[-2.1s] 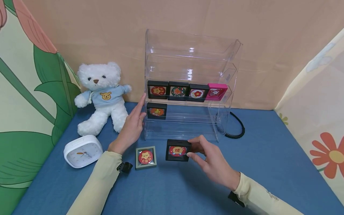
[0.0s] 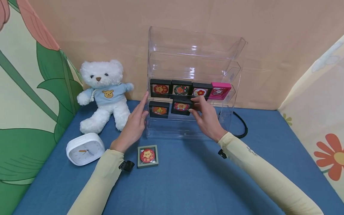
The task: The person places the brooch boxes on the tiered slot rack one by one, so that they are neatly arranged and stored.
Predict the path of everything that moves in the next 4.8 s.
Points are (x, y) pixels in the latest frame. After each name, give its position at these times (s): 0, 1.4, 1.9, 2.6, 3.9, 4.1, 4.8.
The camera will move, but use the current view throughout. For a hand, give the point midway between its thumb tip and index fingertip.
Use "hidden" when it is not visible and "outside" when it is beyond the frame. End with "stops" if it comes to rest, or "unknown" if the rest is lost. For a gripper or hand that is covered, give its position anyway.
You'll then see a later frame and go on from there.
right hand: (188, 105) (185, 108) (189, 117) (175, 150) (155, 156) (153, 156) (151, 155)

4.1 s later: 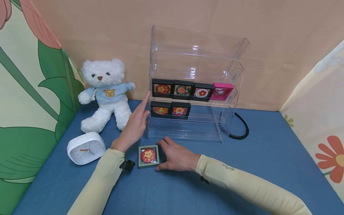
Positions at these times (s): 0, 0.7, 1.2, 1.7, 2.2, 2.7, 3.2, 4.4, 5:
green brooch box with red star badge: (148, 156) (148, 156) (151, 157) (152, 158) (154, 158) (164, 151) (179, 139) (203, 109) (200, 111)
right hand: (154, 156) (152, 155) (154, 156) (156, 157) (158, 153) (169, 147) (184, 138) (208, 109) (205, 109)

